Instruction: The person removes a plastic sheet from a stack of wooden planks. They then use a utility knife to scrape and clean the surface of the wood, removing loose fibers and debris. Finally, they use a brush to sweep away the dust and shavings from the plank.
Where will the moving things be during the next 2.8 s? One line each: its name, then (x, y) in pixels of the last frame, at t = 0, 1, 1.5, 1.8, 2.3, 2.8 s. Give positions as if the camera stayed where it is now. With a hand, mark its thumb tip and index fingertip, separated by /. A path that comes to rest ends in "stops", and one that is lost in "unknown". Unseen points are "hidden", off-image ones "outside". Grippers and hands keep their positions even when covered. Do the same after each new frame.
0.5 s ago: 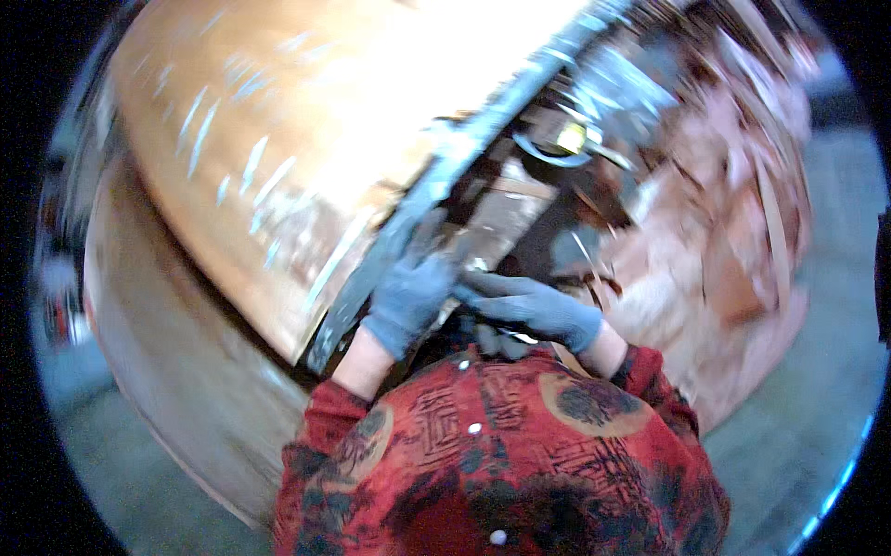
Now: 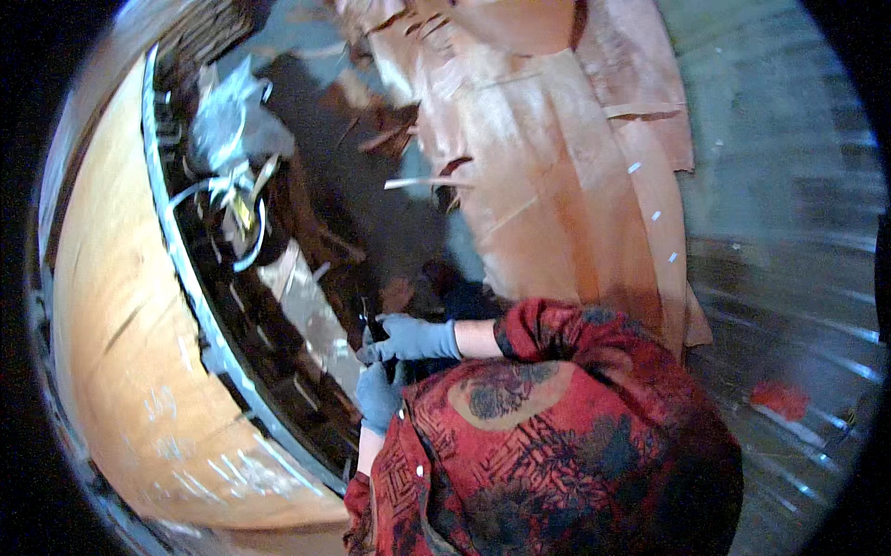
dark utility knife: (369, 324) (510, 425) (542, 444) (556, 456) (526, 501) (581, 464)
left hand: (403, 364)/(390, 368) (418, 293)/(430, 274) (458, 428)/(465, 408) (475, 472)/(478, 454) (443, 487)/(449, 474) (442, 486)/(444, 472)
right hand: (365, 356)/(371, 344) (519, 443)/(520, 445) (540, 451)/(540, 451) (551, 460)/(552, 459) (521, 505)/(527, 499) (581, 468)/(585, 462)

